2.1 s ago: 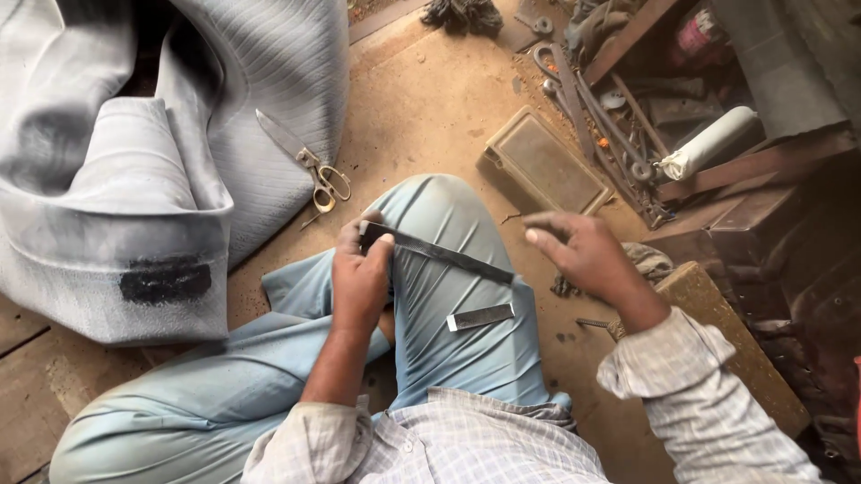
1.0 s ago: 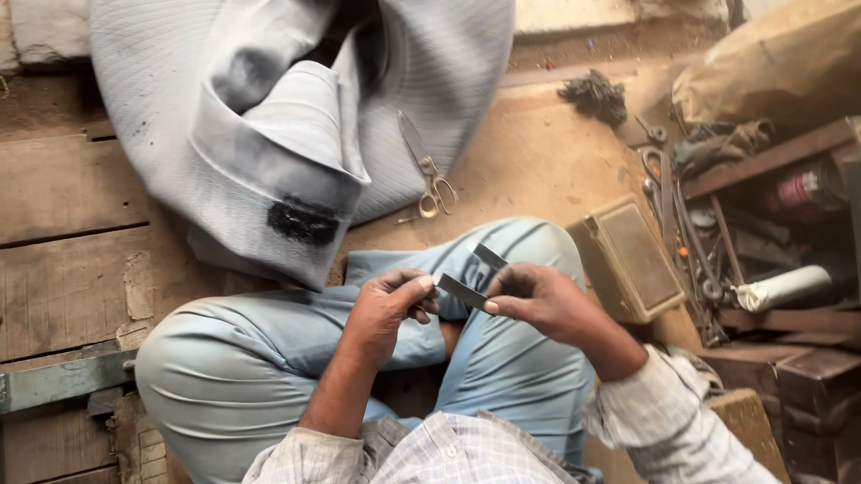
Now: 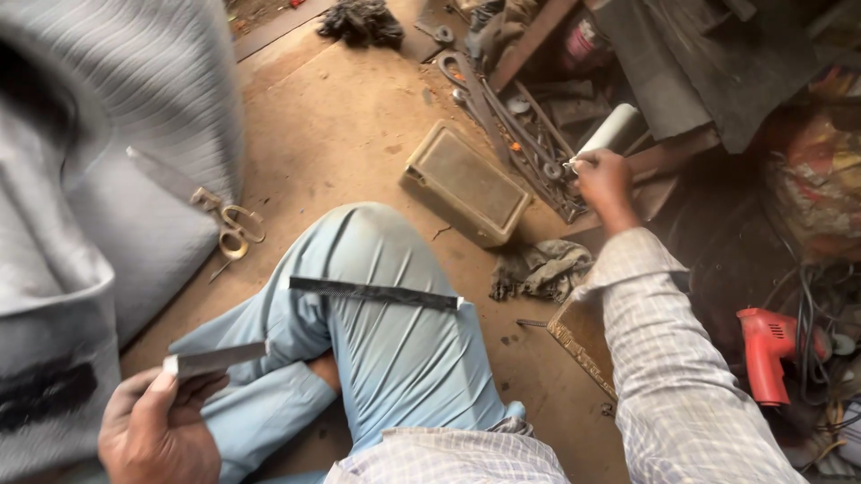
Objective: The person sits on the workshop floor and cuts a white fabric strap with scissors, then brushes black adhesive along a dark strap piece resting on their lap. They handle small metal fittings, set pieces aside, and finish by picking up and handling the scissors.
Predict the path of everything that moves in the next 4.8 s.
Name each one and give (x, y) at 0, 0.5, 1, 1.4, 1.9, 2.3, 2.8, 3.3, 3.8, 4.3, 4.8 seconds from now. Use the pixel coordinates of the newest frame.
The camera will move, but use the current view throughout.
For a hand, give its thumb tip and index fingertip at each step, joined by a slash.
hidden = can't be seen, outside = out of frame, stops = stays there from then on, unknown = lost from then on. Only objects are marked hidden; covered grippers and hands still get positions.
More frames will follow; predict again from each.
short black rubber strip: (218, 359) (255, 340) (304, 289) (390, 263) (388, 263) (389, 263) (388, 260) (387, 263) (378, 257) stops
grey-handled brush: hidden hidden hidden (563, 107) (435, 228) (415, 232) (419, 240) (413, 239) (443, 257) (399, 217) (421, 249)
left hand: (161, 379)/(175, 377) (203, 354)/(208, 352) (255, 289)/(265, 288) (367, 240)/(359, 247) (351, 247)/(346, 245) (349, 244)/(347, 241) (348, 243)/(345, 240) (349, 243)/(346, 244) (345, 244)/(343, 241) stops
right hand: (579, 164)/(577, 160) (549, 82)/(557, 49) (566, 78)/(567, 74) (560, 99)/(568, 98) (418, 232)/(408, 217) (394, 244)/(388, 232) (397, 250)/(392, 237) (392, 248)/(385, 238) (420, 267)/(414, 255) (381, 223)/(375, 215) (393, 254)/(395, 243)

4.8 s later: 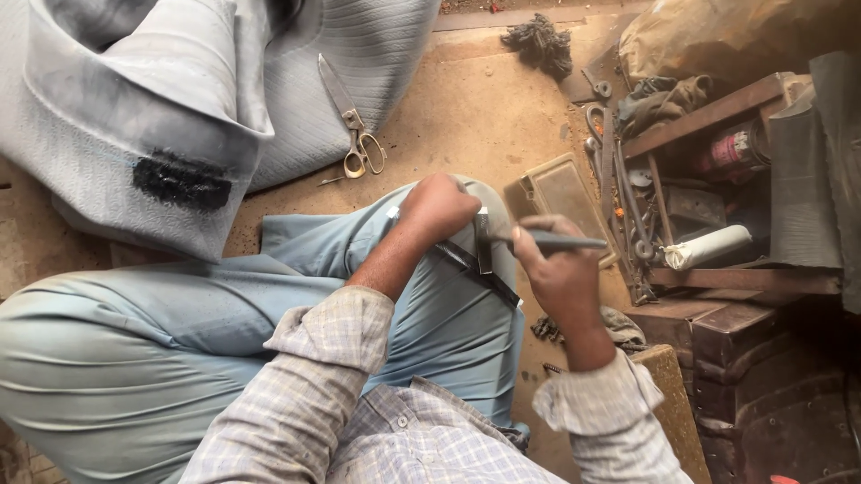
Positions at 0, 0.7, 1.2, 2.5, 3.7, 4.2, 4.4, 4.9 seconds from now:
grey-handled brush: (545, 242) (553, 260) (555, 264) (526, 239) (587, 282) (586, 272) (536, 264) (527, 276)
left hand: (467, 205)/(461, 208) (466, 204)/(462, 205) (466, 201)/(462, 202) (462, 203)/(463, 209) (462, 199)/(464, 205) (426, 189)/(422, 169) (407, 212)/(385, 199) (409, 224)/(405, 224)
right hand: (519, 232)/(524, 226) (520, 250)/(523, 242) (522, 258)/(522, 250) (500, 229)/(502, 223) (558, 277)/(559, 265) (557, 264)/(558, 246) (509, 261)/(512, 242) (497, 273)/(498, 258)

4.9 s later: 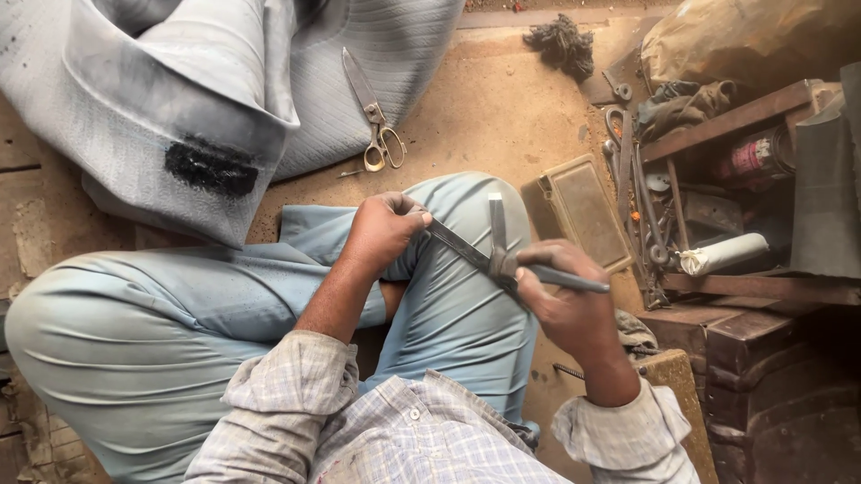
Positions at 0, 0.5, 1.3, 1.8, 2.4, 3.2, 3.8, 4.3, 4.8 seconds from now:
long black rubber strip: (470, 254) (471, 263) (475, 270) (474, 272) (480, 269) (482, 271) (492, 270) (484, 262) (484, 263)
grey-handled brush: (549, 274) (554, 294) (516, 244) (541, 258) (606, 307) (610, 321) (624, 301) (500, 223) (510, 227)
right hand: (518, 270)/(520, 255) (522, 292)/(523, 278) (494, 246)/(495, 237) (510, 258)/(505, 249) (577, 305)/(577, 297) (588, 320)/(588, 312) (603, 296)/(599, 282) (485, 226)/(479, 213) (494, 225)/(488, 217)

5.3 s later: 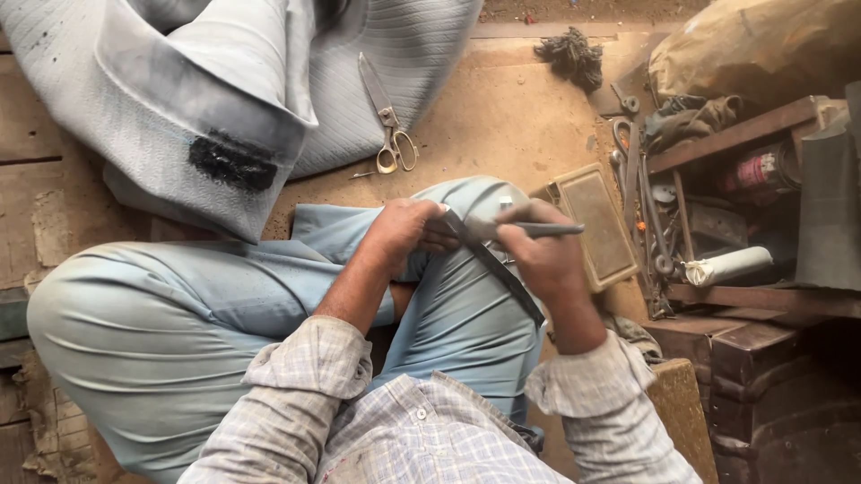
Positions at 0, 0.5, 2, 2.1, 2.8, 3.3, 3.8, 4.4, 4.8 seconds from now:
long black rubber strip: (496, 266) (494, 269) (488, 280) (487, 276) (492, 262) (492, 259) (493, 249) (491, 239) (493, 237)
grey-handled brush: (525, 230) (538, 240) (505, 213) (516, 211) (538, 236) (560, 276) (592, 270) (559, 261) (563, 255)
left hand: (438, 208)/(454, 219) (440, 209)/(454, 223) (438, 207)/(452, 221) (438, 208)/(451, 223) (437, 207)/(453, 222) (437, 207)/(450, 221) (434, 201)/(448, 215) (417, 173)/(427, 199) (525, 270)/(493, 214)
right hand: (505, 222)/(502, 216) (516, 234)/(512, 227) (489, 211)/(484, 203) (492, 209)/(489, 201) (517, 235)/(512, 223) (546, 273)/(542, 262) (570, 267)/(567, 250) (539, 266)/(541, 247) (544, 258)/(546, 238)

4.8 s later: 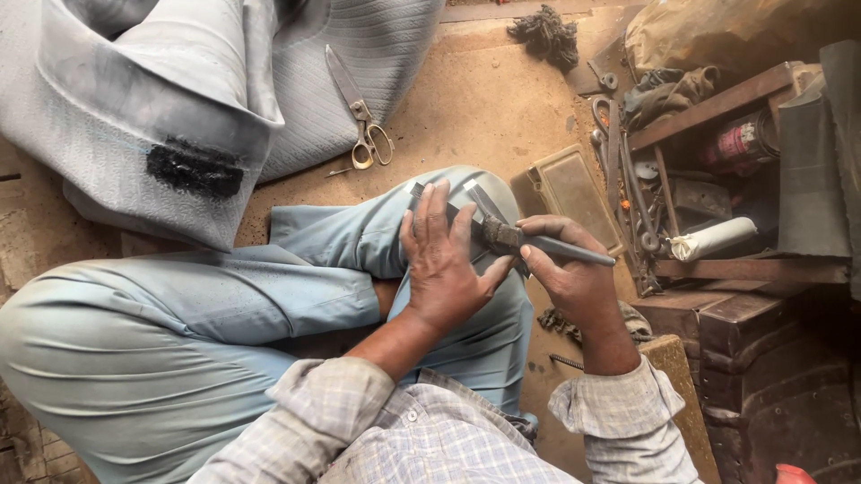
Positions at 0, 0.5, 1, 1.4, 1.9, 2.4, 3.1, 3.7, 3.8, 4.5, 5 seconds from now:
short black rubber strip: (487, 204) (487, 204) (487, 204) (487, 204) (487, 204) (487, 204) (487, 204) (487, 204) (487, 204) (511, 211) (425, 231)
grey-handled brush: (546, 246) (555, 238) (544, 234) (539, 240) (554, 249) (555, 245) (669, 264) hidden hidden hidden hidden
left hand: (509, 264)/(473, 208) (504, 251)/(446, 186) (503, 253)/(445, 185) (504, 254)/(446, 186) (501, 261)/(446, 186) (501, 261)/(445, 186) (442, 232)/(392, 165) (350, 253)/(320, 221) (362, 253)/(333, 219) (374, 259)/(353, 229) (356, 254)/(360, 242)
right hand: (527, 250)/(528, 230) (532, 243)/(531, 224) (522, 240)/(518, 222) (527, 243)/(521, 228) (541, 250)/(537, 237) (543, 245)/(538, 230) (676, 253)/(662, 254) (682, 199)/(688, 190) (650, 203)/(650, 196) (508, 225)/(519, 208) (437, 251)/(433, 237)

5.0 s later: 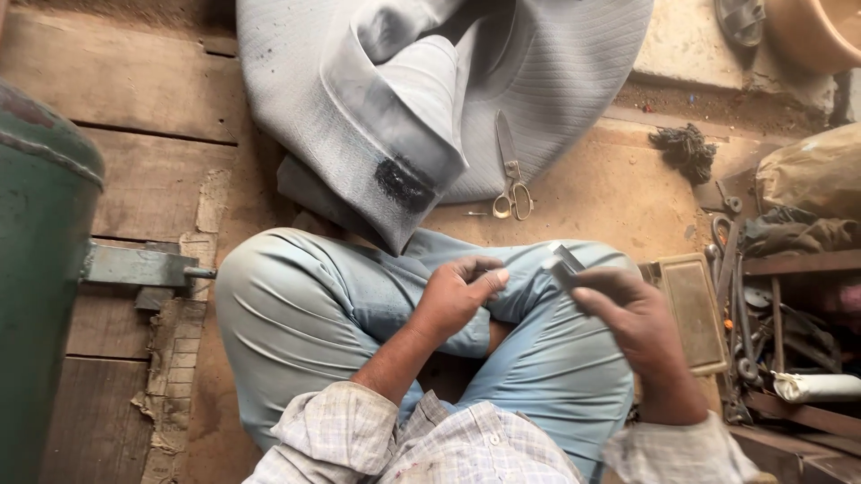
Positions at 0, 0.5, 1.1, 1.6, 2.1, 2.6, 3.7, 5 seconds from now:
long black rubber strip: (572, 261) (572, 261) (572, 261) (572, 261) (572, 261) (572, 261) (572, 261) (584, 274)
short black rubber strip: (564, 274) (519, 296) (520, 303) (594, 352) stops
left hand: (504, 276)/(500, 267) (495, 269)/(499, 279) (500, 273)/(500, 287) (521, 290)/(505, 241) (518, 304)/(515, 245) (523, 297)/(503, 248) (507, 278)/(483, 265) (491, 245)/(491, 255)
right hand: (580, 296)/(575, 282) (534, 300)/(528, 288) (662, 283)/(659, 273) (672, 299)/(667, 291) (633, 284)/(628, 275) (622, 277)/(617, 267) (631, 294)/(643, 287) (591, 290)/(599, 278)

